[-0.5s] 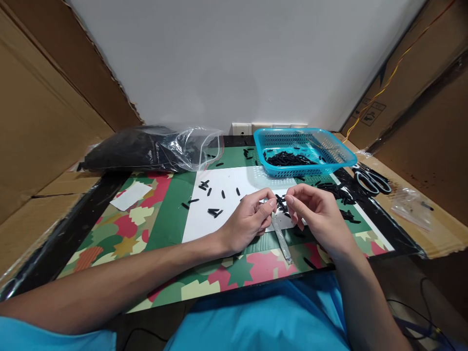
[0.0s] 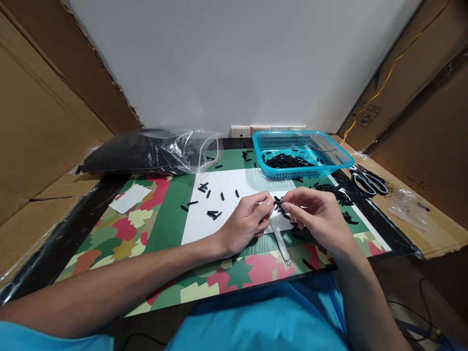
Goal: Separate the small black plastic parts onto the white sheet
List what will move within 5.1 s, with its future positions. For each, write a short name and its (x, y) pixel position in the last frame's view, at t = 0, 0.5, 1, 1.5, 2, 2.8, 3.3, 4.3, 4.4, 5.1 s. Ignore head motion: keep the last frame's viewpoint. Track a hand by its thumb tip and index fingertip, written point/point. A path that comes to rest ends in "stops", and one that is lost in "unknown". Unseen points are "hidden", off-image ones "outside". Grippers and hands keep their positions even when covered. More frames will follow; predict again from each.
left hand: (280, 198)/(267, 217) (278, 195)/(270, 217) (272, 193)/(273, 210) (263, 185)/(272, 198) (267, 189)/(275, 205) (282, 203)/(270, 219) (279, 201)/(271, 218) (278, 200)/(273, 213) (279, 200)/(272, 213) (275, 196)/(272, 210)
right hand: (279, 204)/(282, 206) (280, 203)/(282, 206) (283, 189)/(288, 197) (268, 201)/(270, 211) (263, 225)/(262, 235) (285, 204)/(286, 211) (280, 208)/(284, 212) (284, 206)/(284, 208) stops

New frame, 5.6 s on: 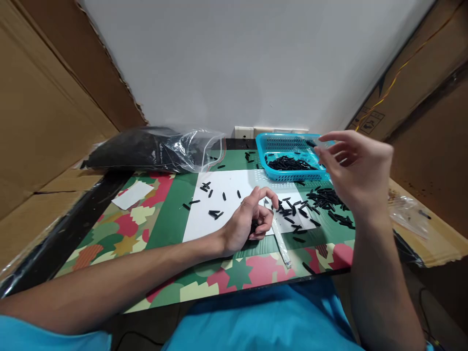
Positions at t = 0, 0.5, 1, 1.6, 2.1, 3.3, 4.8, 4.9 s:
slim pale metal craft knife: (281, 243) (281, 243) (281, 243) (281, 243) (281, 243) (281, 242) (325, 203) (346, 193)
small black plastic part: hidden hidden hidden (280, 208) (279, 208) (275, 199) stops
left hand: (264, 187)/(275, 208) (265, 186)/(277, 202) (266, 188)/(278, 202) (280, 202)/(273, 217) (280, 200)/(273, 215) (277, 193)/(270, 207) stops
right hand: (313, 151)/(313, 147) (264, 221)/(259, 226) (269, 217)/(260, 224) (287, 212)/(283, 210) (286, 211)/(283, 211) (274, 223)/(281, 229) (311, 197)/(310, 186) (317, 193)/(317, 191)

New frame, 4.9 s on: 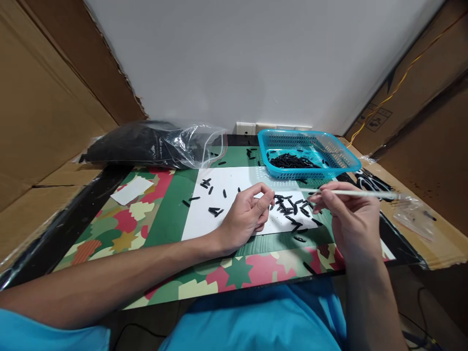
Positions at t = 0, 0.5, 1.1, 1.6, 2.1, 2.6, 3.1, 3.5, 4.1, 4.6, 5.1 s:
slim pale metal craft knife: (352, 193) (342, 211) (351, 208) (347, 227) (344, 227) (327, 243) (313, 249) (308, 252) (340, 237) (334, 240) (312, 255)
left hand: (279, 192)/(271, 206) (281, 196)/(275, 209) (287, 201)/(279, 214) (284, 198)/(272, 209) (282, 196)/(270, 207) (281, 195)/(271, 207) (279, 192)/(270, 207) (279, 196)/(270, 209) (278, 193)/(269, 208) stops
right hand: (321, 192)/(321, 190) (304, 206)/(310, 205) (309, 203)/(316, 202) (302, 214)/(311, 219) (299, 214)/(309, 221) (294, 213)/(291, 220) (290, 216)/(283, 226) (285, 212)/(279, 221) (288, 213)/(301, 220) (289, 213)/(299, 222) (285, 214)/(281, 224)

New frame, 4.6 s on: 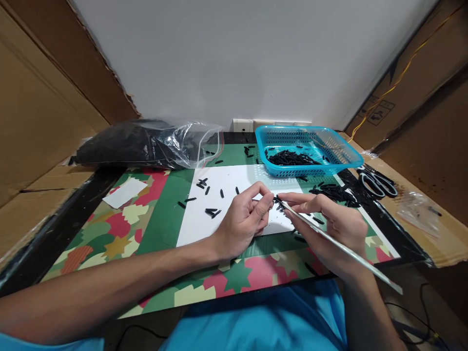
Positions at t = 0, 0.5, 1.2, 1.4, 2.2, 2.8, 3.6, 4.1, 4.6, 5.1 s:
slim pale metal craft knife: (338, 245) (313, 260) (349, 243) (342, 242) (330, 225) (344, 247) (349, 239) (345, 236) (341, 244) (326, 251)
left hand: (278, 196)/(268, 209) (277, 193)/(266, 207) (275, 193)/(268, 206) (274, 191)/(267, 203) (276, 194)/(269, 197) (280, 202)/(273, 205) (287, 208)/(280, 213) (274, 192)/(270, 203) (274, 192)/(263, 201) (273, 196)/(263, 204)
right hand: (288, 214)/(299, 223) (284, 215)/(280, 225) (291, 210)/(304, 220) (285, 212)/(300, 222) (281, 203)/(291, 212) (287, 214)/(298, 224) (292, 210)/(295, 210) (290, 209)/(290, 208) (288, 214)/(289, 218) (288, 213)/(287, 223)

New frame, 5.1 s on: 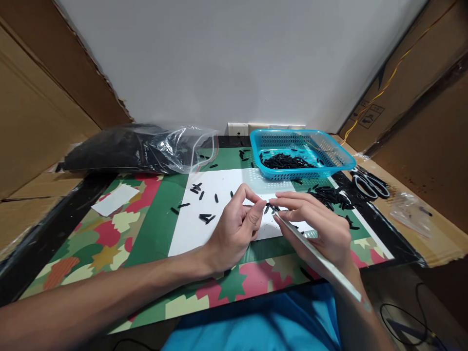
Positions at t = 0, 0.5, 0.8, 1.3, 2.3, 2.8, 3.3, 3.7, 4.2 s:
slim pale metal craft knife: (320, 257) (310, 263) (338, 253) (346, 249) (317, 267) (356, 236) (344, 226) (346, 231) (346, 251)
right hand: (282, 218)/(281, 229) (281, 216)/(272, 226) (288, 211)/(292, 220) (287, 217)/(293, 222) (278, 217)/(275, 229) (294, 206)/(302, 213) (286, 210)/(293, 214) (282, 214)/(293, 220) (284, 218)/(290, 223)

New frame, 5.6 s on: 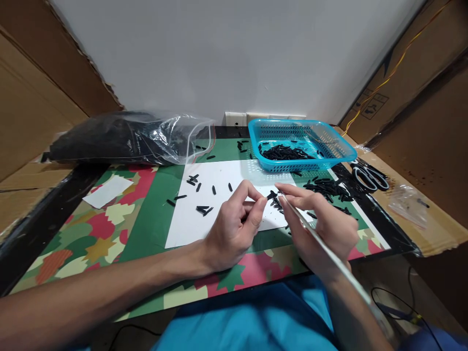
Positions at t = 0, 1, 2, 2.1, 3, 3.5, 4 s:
slim pale metal craft knife: (332, 255) (338, 245) (344, 241) (328, 234) (274, 232) stops
left hand: (267, 200)/(258, 209) (266, 198)/(261, 203) (263, 195)/(259, 201) (263, 195)/(258, 201) (273, 203)/(267, 207) stops
right hand: (282, 205)/(284, 214) (278, 209)/(283, 214) (293, 196)/(297, 203) (294, 194)/(293, 198) (273, 200)/(278, 222) (280, 193)/(280, 211) (285, 190)/(283, 205)

